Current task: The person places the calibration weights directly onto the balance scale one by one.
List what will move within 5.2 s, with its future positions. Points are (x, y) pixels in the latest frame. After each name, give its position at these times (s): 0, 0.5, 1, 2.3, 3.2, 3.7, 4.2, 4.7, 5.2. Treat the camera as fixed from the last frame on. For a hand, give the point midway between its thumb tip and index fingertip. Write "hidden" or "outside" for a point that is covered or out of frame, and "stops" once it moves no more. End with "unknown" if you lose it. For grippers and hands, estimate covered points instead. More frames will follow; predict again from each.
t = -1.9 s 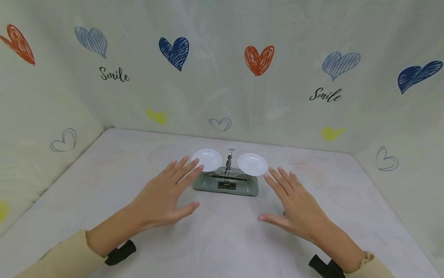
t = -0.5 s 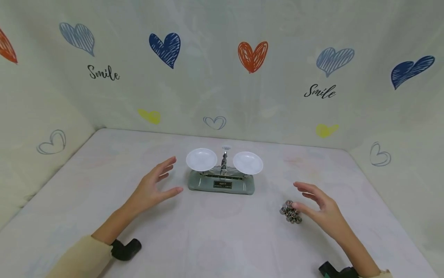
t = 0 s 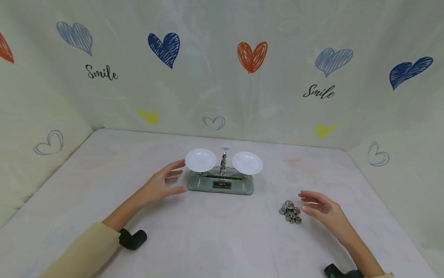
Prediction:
medium steel calibration weight: (296, 211) (296, 211) (296, 211) (296, 210) (298, 208) (297, 199) (290, 186) (277, 173) (260, 162)
right hand: (302, 202) (303, 209) (299, 211) (297, 213) (298, 210) (299, 202) (292, 189) (278, 175) (261, 163)

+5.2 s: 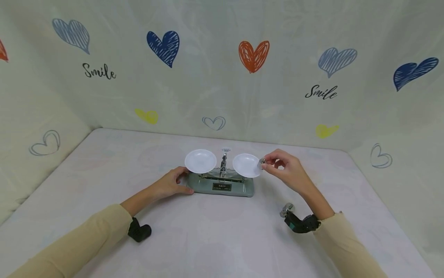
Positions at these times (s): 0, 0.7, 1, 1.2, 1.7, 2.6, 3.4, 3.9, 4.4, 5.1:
medium steel calibration weight: (261, 164) (250, 163) (248, 163) stops
right hand: (262, 165) (250, 163) (249, 164) (248, 165) (247, 167) (248, 164) (274, 173) (289, 190) (292, 202) (289, 210)

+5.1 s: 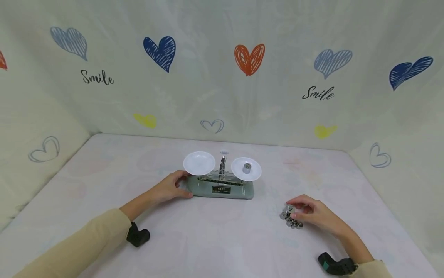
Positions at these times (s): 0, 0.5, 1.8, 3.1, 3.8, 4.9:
large steel calibration weight: (289, 210) (289, 210) (288, 207) (290, 201) (278, 183) (257, 167)
right hand: (289, 211) (289, 212) (290, 209) (291, 203) (279, 185) (258, 168)

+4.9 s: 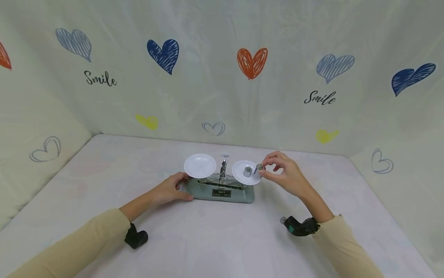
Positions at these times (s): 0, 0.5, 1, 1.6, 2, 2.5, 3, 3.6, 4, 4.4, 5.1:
right hand: (259, 171) (255, 172) (252, 173) (252, 176) (253, 174) (268, 175) (285, 192) (287, 208) (282, 220) (284, 222) (299, 233)

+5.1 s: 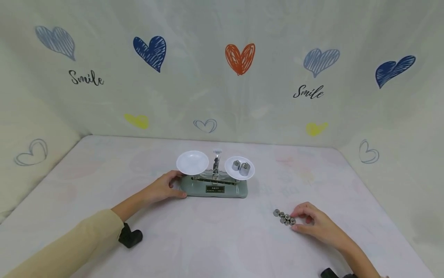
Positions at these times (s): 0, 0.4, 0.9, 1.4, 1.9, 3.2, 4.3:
small steel calibration weight: (292, 222) (292, 222) (293, 212) (267, 192) (232, 175) (188, 162) (190, 162)
right hand: (291, 225) (291, 226) (294, 216) (266, 195) (230, 181) (184, 163) (187, 162)

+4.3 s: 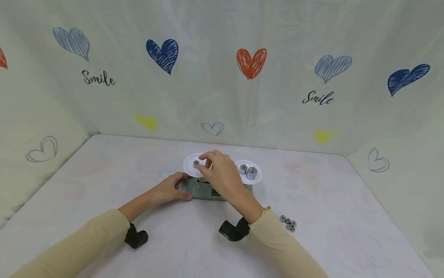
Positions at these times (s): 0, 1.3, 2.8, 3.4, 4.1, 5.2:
small steel calibration weight: (293, 223) (293, 223) (293, 222) (293, 210) (259, 193) (212, 174)
right hand: (195, 164) (297, 212) (293, 226) (292, 214) (256, 198) (208, 178)

